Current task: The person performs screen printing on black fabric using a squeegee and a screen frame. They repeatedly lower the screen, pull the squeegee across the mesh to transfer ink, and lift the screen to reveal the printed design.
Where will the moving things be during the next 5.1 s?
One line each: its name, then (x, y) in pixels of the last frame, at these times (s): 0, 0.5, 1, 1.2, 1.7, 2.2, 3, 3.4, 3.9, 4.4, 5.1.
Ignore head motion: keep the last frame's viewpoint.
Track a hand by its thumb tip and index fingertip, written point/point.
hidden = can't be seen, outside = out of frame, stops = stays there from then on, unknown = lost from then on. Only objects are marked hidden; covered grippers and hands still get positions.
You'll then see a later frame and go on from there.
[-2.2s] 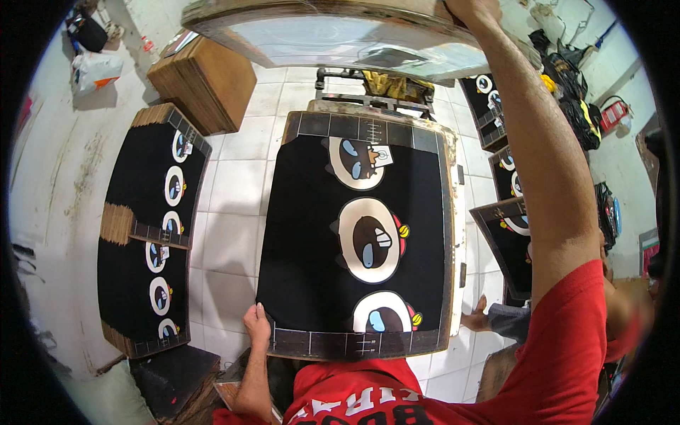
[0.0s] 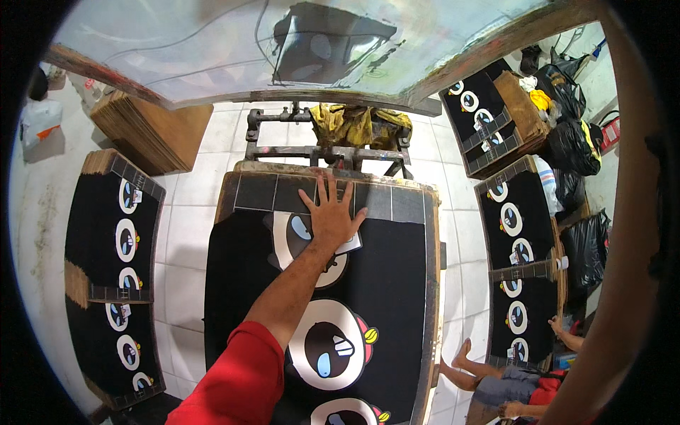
wooden screen printing frame: hidden hidden hidden (208, 107) (266, 286) (278, 268) (278, 268) (278, 268) (273, 268) stops
small squeegee: hidden hidden hidden hidden (328, 320) (302, 186) (319, 272) (306, 195) (315, 228) (318, 267) (319, 263)
board with printed black fabric: (324, 303) (283, 397) stops
left hand: (365, 210)/(349, 182) (366, 207)/(351, 180) (433, 331)/(427, 298) (334, 314)/(302, 274) (167, 336)/(182, 328) (189, 348)/(175, 347) (189, 350)/(177, 347) (189, 351)/(175, 348) (191, 351)/(177, 348) (190, 350)/(176, 347) (196, 357)/(174, 352)

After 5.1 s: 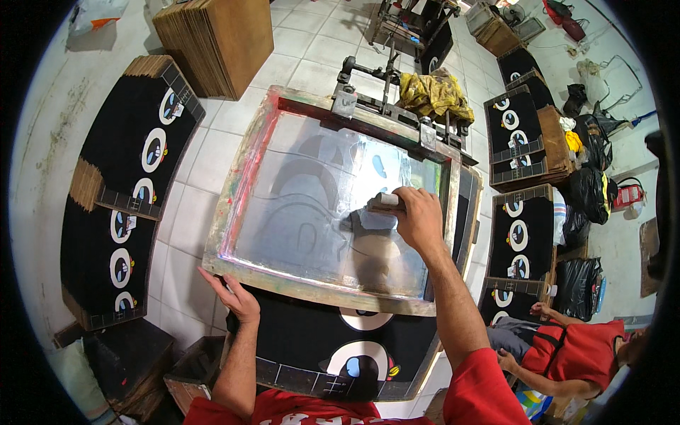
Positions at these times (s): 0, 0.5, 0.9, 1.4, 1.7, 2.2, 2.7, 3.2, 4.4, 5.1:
wooden screen printing frame: (335, 204) (334, 203) (333, 204) (352, 202) (379, 80) (446, 47) (452, 38) (421, 35) (416, 38) (436, 35)
small squeegee: (390, 202) (387, 146) (384, 200) (448, 259) (574, 100) (585, 52) (587, 22) (570, 25) (563, 27) (575, 24)
board with printed black fabric: hidden hidden hidden hidden hidden (273, 272) (268, 269) (179, 262) (298, 262) (353, 267)
left hand: (225, 275)/(199, 268) (222, 278)/(198, 268) (223, 275)/(198, 266) (182, 257)/(160, 231) (204, 245)/(210, 244) (272, 353)/(270, 344) (254, 343)/(245, 336) (130, 277)/(130, 281) (191, 329)/(191, 344) (246, 331)/(230, 321)
right hand: (397, 213)/(396, 199) (391, 161)/(392, 143) (394, 210)/(390, 194) (453, 279)/(467, 260) (575, 118)/(591, 106) (585, 42)/(589, 35) (585, 34)/(588, 28) (571, 28)/(585, 23) (566, 33)/(581, 25) (582, 30)/(590, 27)

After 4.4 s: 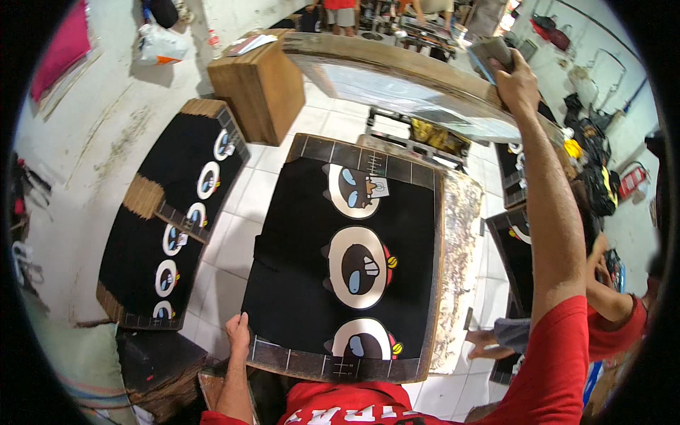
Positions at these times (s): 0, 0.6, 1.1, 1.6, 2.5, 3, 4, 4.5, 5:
wooden screen printing frame: (409, 90) (415, 88) (417, 87) (418, 80) (424, 73) (427, 70) (380, 199) (369, 213) (370, 213)
small squeegee: (492, 56) (490, 53) (489, 48) (488, 44) hidden hidden (421, 221) (402, 164) (404, 192)
board with printed black fabric: (342, 258) (387, 263) (386, 261) (388, 259) (386, 257) (386, 253) (379, 290) stops
left hand: (244, 314)/(242, 327) (296, 314)/(283, 307) (295, 310)/(275, 299) (292, 294)/(274, 292) (432, 184)/(425, 171) (435, 181)/(426, 170) (259, 231)/(271, 230) (278, 253)/(259, 254) (280, 253)/(260, 254)

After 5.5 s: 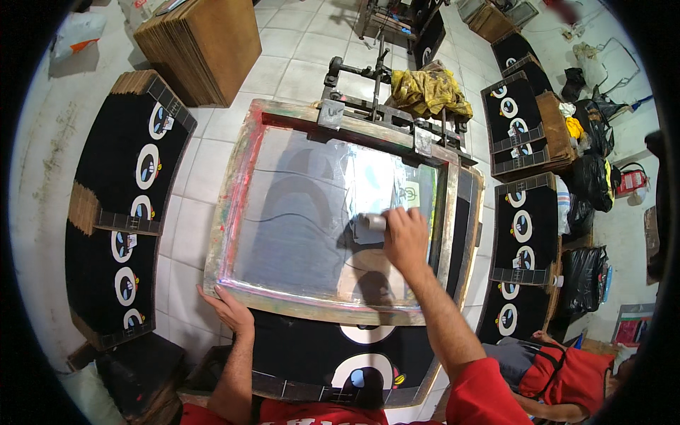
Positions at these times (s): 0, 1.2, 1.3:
small squeegee: (379, 222) (385, 204) (384, 191)
right hand: (389, 227)/(386, 219) (396, 216)/(391, 201) (395, 202)/(392, 187)

